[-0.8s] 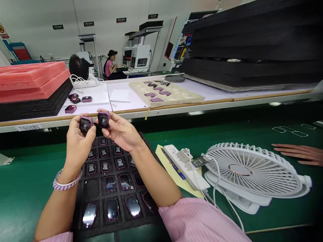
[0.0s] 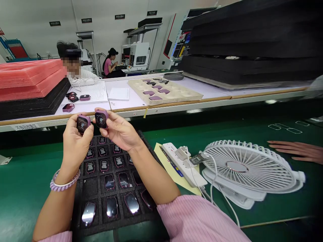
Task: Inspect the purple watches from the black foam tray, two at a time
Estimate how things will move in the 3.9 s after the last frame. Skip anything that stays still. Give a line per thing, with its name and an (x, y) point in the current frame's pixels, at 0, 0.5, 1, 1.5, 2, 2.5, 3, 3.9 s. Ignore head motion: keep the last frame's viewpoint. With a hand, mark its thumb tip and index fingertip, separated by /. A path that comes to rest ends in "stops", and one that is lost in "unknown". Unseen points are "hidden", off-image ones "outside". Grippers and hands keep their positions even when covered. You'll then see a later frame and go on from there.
purple smartwatch: (83, 124) (83, 123) (86, 124) (90, 122) (91, 123) (92, 124) (91, 124) (95, 124)
purple smartwatch: (101, 119) (100, 119) (101, 119) (106, 119) (106, 120) (105, 120) (105, 121) (108, 121)
left hand: (93, 124)/(85, 114) (94, 124)/(86, 114) (96, 123)/(87, 115) (90, 121)/(87, 113) (94, 127)/(89, 116) (96, 126)/(90, 116) (96, 126)/(90, 116) (95, 127)/(94, 115)
right hand: (102, 121)/(96, 111) (101, 121)/(95, 111) (101, 120)/(97, 111) (105, 118)/(103, 111) (104, 124)/(101, 113) (103, 126)/(101, 113) (104, 127)/(101, 114) (102, 120)/(103, 114)

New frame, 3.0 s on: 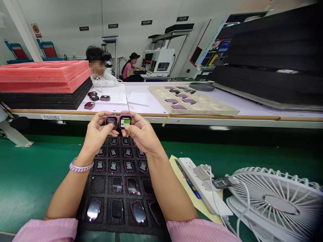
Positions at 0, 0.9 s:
right hand: (123, 127)/(121, 114) (123, 120)/(123, 114)

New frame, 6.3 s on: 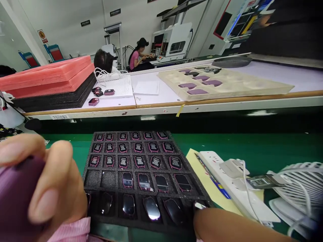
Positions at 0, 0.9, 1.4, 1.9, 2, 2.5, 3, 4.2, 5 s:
purple smartwatch: hidden (119, 118) (123, 120) (122, 115) (123, 110) (119, 66) (112, 60) (114, 89) hidden
purple smartwatch: hidden (137, 115) (140, 116) (140, 113) (141, 108) (145, 61) (146, 51) (143, 87) hidden

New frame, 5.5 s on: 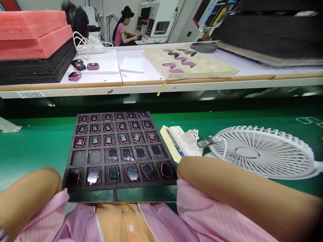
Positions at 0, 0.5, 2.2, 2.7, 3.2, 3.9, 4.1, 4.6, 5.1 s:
purple smartwatch: hidden (63, 146) hidden (78, 141) stops
purple smartwatch: (113, 154) hidden hidden (103, 113) (104, 112) (101, 111) stops
purple smartwatch: (127, 153) hidden (118, 148) (122, 113) (118, 108) (121, 106) (124, 105) (127, 104) (130, 103)

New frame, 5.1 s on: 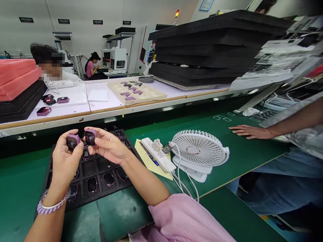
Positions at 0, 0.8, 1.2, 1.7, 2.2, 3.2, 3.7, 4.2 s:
purple smartwatch: (73, 142) (75, 142) (79, 137) (81, 137) (81, 139) (82, 139) (74, 140) (74, 139)
right hand: (93, 141)/(85, 129) (93, 143)/(85, 131) (95, 133)/(92, 126) (94, 139)/(92, 128) (93, 141)/(91, 129) (95, 135)/(92, 130) (93, 137)/(91, 131) (92, 137)/(90, 131)

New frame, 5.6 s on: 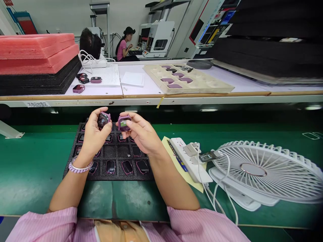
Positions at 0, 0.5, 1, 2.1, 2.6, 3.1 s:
purple smartwatch: (103, 120) (110, 117) (111, 121) stops

